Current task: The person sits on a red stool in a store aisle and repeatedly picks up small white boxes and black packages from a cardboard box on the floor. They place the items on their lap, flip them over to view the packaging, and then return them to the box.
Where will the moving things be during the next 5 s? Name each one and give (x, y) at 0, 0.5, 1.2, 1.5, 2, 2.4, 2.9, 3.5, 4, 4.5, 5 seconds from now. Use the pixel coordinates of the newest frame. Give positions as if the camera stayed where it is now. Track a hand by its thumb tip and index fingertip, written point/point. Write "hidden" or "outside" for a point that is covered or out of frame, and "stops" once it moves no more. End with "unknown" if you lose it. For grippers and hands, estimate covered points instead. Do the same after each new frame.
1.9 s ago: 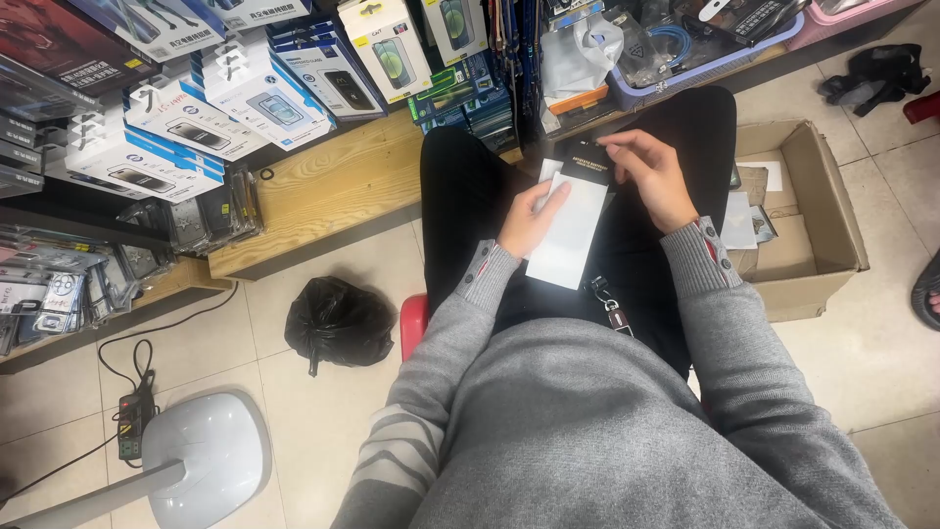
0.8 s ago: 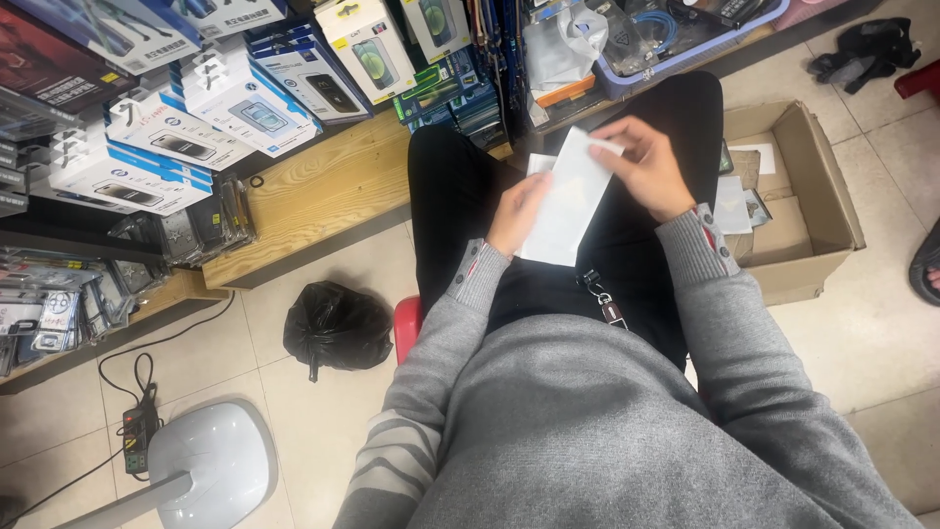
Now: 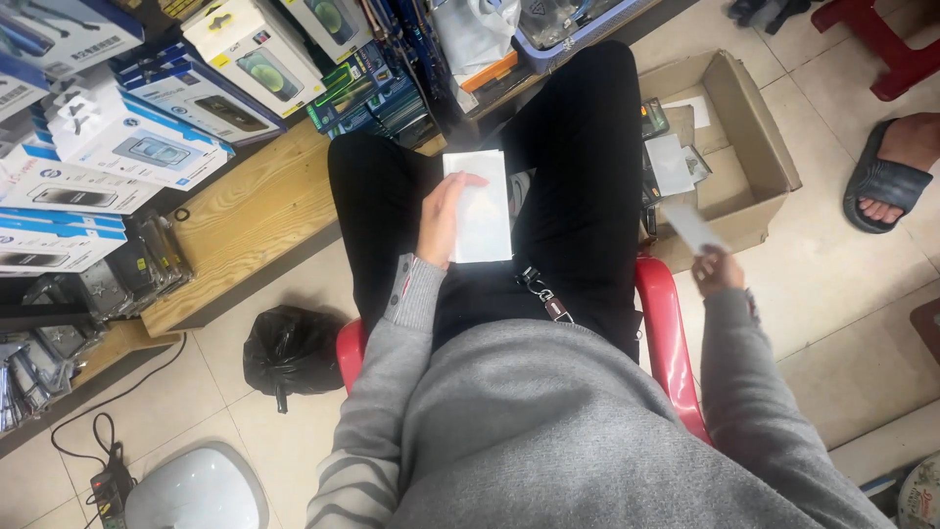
white paper sleeve: (692, 229) (680, 181) hidden hidden hidden hidden hidden hidden hidden hidden hidden
stack of white paper sleeves: (477, 206) (478, 206) (480, 204) (471, 204) (477, 244) (476, 250) (478, 252) (480, 250) (481, 245) (485, 257) (480, 247)
white paper sleeve: hidden hidden hidden (486, 201) (494, 191) (496, 192) (498, 193) (500, 190) (498, 185) (497, 201) (485, 197)
black screen protector with gold print: hidden hidden hidden hidden hidden hidden hidden (511, 122) (566, 75) (512, 144) (486, 138)
left hand: (461, 178)/(487, 187) (462, 176)/(486, 187) (469, 187)/(484, 169) (477, 183)/(471, 161) (499, 192)/(481, 174) (498, 194)/(478, 174) (500, 195)/(480, 176) (502, 197)/(497, 181) (491, 190)/(489, 181) (492, 192)/(500, 193) (481, 184)/(492, 192)
right hand: (705, 245)/(706, 244) (693, 201)/(691, 202) (641, 60)/(639, 60) (498, 134)/(507, 131) (512, 126)/(505, 130) (516, 123)/(505, 127) (512, 134)/(506, 144) (505, 125)/(503, 130) (593, 61)/(575, 73) (530, 104)/(526, 111) (493, 147)/(471, 105)

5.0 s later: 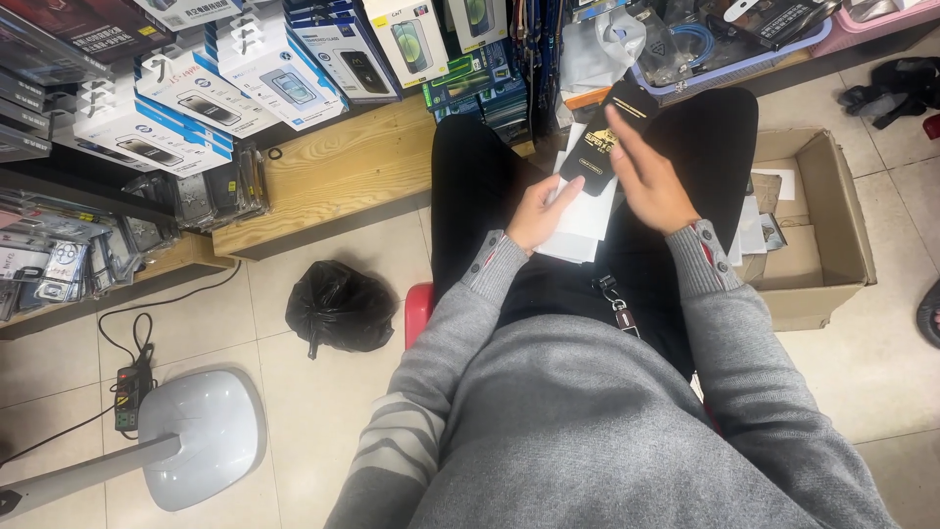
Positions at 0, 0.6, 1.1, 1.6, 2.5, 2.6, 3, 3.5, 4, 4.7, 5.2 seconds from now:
right hand: (617, 146)/(607, 104) (606, 149)/(578, 135) (650, 124)/(659, 83) (582, 181)/(564, 152) (644, 122)/(649, 84) (631, 133)/(640, 89) (584, 186)/(566, 158) (620, 136)/(591, 149) (633, 131)/(636, 88) (599, 157)/(574, 172) (665, 117)/(652, 86)

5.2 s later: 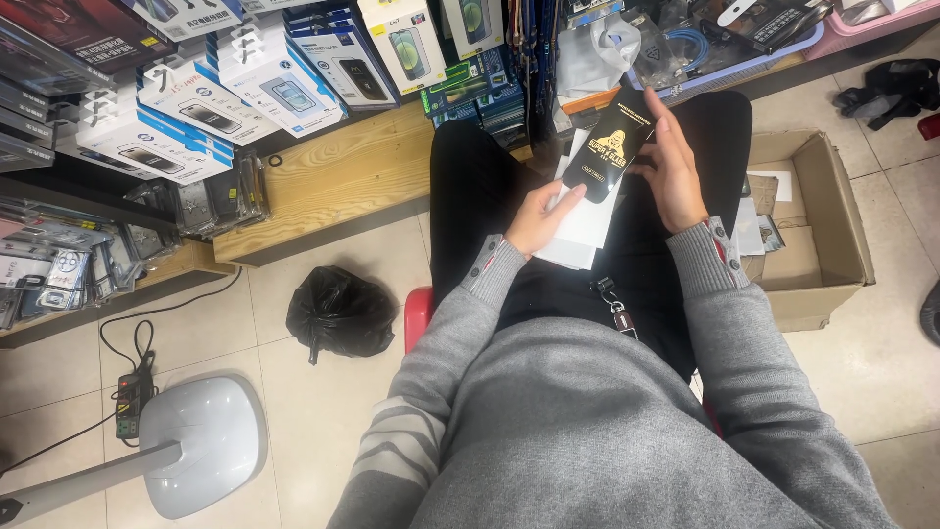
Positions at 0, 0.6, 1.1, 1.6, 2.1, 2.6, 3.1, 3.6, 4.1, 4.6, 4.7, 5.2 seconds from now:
white paper sleeve: (589, 201) (574, 187) (566, 181) (587, 199) (587, 200) (578, 194) (588, 203) (588, 204) (584, 202) (590, 208) (591, 209) (583, 199)
black screen protector with gold print: (609, 145) (581, 127) (569, 122) (605, 142) (606, 143) (593, 133) (610, 146) (609, 149) (605, 144) (615, 154) (615, 155) (600, 140)
left hand: (582, 191)/(589, 194) (572, 173)/(576, 187) (559, 169)/(564, 178) (586, 185)/(589, 196) (578, 189)/(585, 193) (576, 180)/(580, 188) (589, 188)/(591, 196) (581, 192)/(590, 197) (585, 188)/(588, 194) (593, 193)/(594, 199) (586, 197)/(593, 198) (583, 185)/(588, 191)
right hand: (661, 121)/(648, 90) (594, 170)/(579, 144) (591, 179)/(572, 183) (663, 122)/(639, 100) (626, 139)/(626, 100) (586, 187)/(564, 172) (646, 131)/(619, 119) (631, 133)/(621, 98) (585, 174)/(565, 181) (648, 120)/(613, 104) (662, 119)/(637, 94) (590, 165)/(574, 138)

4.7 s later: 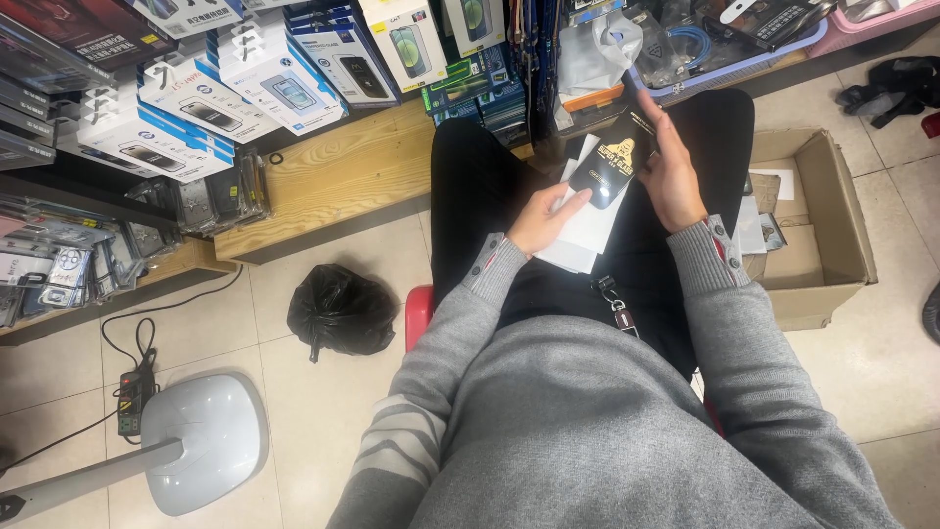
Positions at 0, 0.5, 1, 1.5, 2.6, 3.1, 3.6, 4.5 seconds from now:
stack of white paper sleeves: (566, 251) (567, 242) (565, 242) (571, 242) (585, 239) (584, 238) (586, 242) (580, 228)
white paper sleeve: (592, 207) (584, 197) (583, 197) (588, 197) (593, 191) (592, 187) (599, 192) (580, 178)
black screen protector with gold print: (617, 153) (602, 138) (603, 137) (604, 137) (596, 126) (598, 123) (614, 126) (576, 116)
left hand: (587, 195)/(595, 196) (584, 183)/(589, 189) (583, 180)/(585, 189) (586, 180)/(588, 192) (583, 174)/(577, 177) (583, 177)/(584, 173) (595, 176)/(598, 185) (571, 168)/(575, 172)
right hand: (664, 117)/(639, 91) (592, 162)/(575, 136) (610, 151)/(581, 154) (613, 141)/(615, 100) (603, 153)/(580, 143) (606, 161)/(584, 168) (664, 120)/(653, 90) (598, 175)/(579, 170)

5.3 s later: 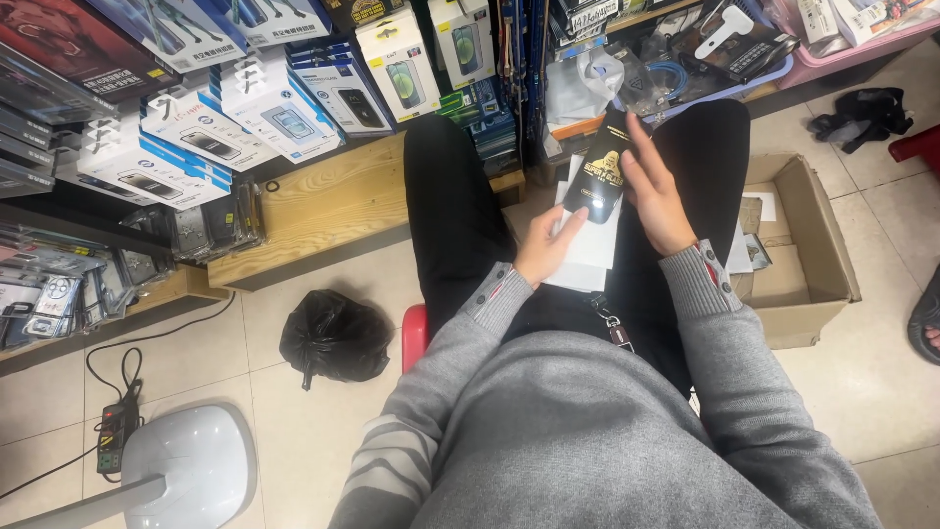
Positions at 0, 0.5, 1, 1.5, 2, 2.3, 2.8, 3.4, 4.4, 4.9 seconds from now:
stack of white paper sleeves: (577, 270) (579, 274) (579, 278) (577, 258) (578, 265) (580, 271) (579, 273) (560, 232) (560, 196) (560, 194)
black screen protector with gold print: (605, 166) (614, 169) (619, 181) (583, 156) (601, 158) (613, 166) (619, 168) (636, 157) (635, 152) (621, 166)
left hand: (589, 209)/(592, 217) (593, 213)/(595, 217) (597, 216)/(602, 218) (571, 201)/(573, 203) (584, 205)/(586, 203) (586, 212)/(592, 210) (597, 207)/(597, 203) (579, 201)/(579, 195) (583, 203)/(584, 202) (588, 204)/(587, 202)
right hand: (619, 146)/(623, 106) (606, 170)/(584, 176) (640, 148)/(650, 108) (581, 203)/(563, 178) (609, 162)/(586, 177) (637, 153)/(682, 104) (622, 155)/(620, 138) (647, 143)/(647, 135) (638, 143)/(641, 133) (624, 163)/(650, 116)

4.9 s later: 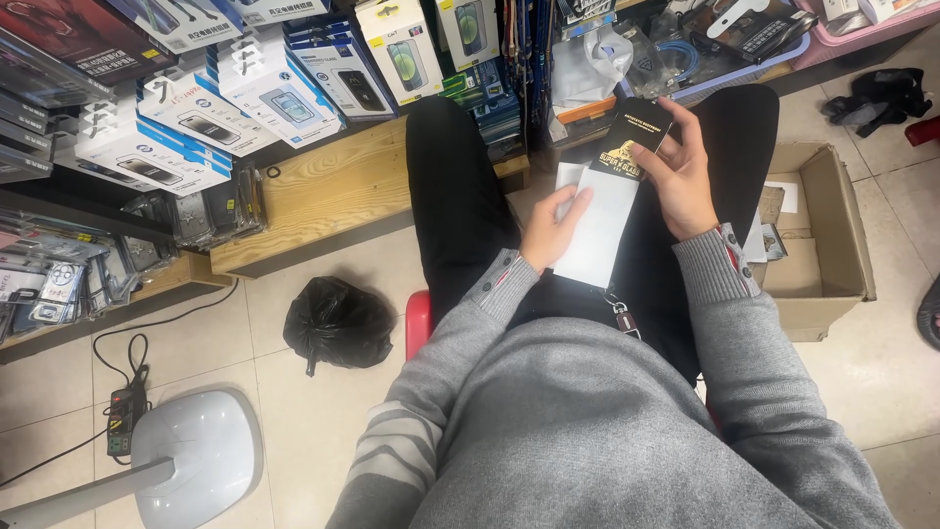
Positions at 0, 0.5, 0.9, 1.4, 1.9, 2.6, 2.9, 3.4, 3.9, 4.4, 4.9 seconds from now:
stack of white paper sleeves: (566, 179) (562, 177) (561, 176) (558, 176) (560, 177) (576, 209) (573, 210) (576, 211) (584, 219) (585, 221) (577, 212)
white paper sleeve: (596, 228) (592, 228) (592, 227) (589, 225) (589, 225) (818, 120) (828, 226) (740, 279) (732, 253) (743, 246) hidden
left hand: (593, 189)/(592, 187) (589, 184)/(579, 184) (585, 186)/(580, 185) (585, 183)/(585, 185) (590, 182)/(589, 185) (574, 187)/(587, 192) (574, 188)/(583, 195) (579, 183)/(587, 189) (589, 192)/(596, 198) (584, 201)/(597, 193) (573, 192)/(589, 185)
right hand: (632, 147)/(659, 97) (626, 151)/(634, 118) (625, 152)/(623, 136) (616, 157)/(609, 154) (602, 174)/(599, 168) (881, 125)/(886, 127) (862, 250)/(858, 256) (750, 295)/(752, 302) (734, 265)/(740, 280) (785, 231)/(779, 228) (654, 127)/(649, 130)

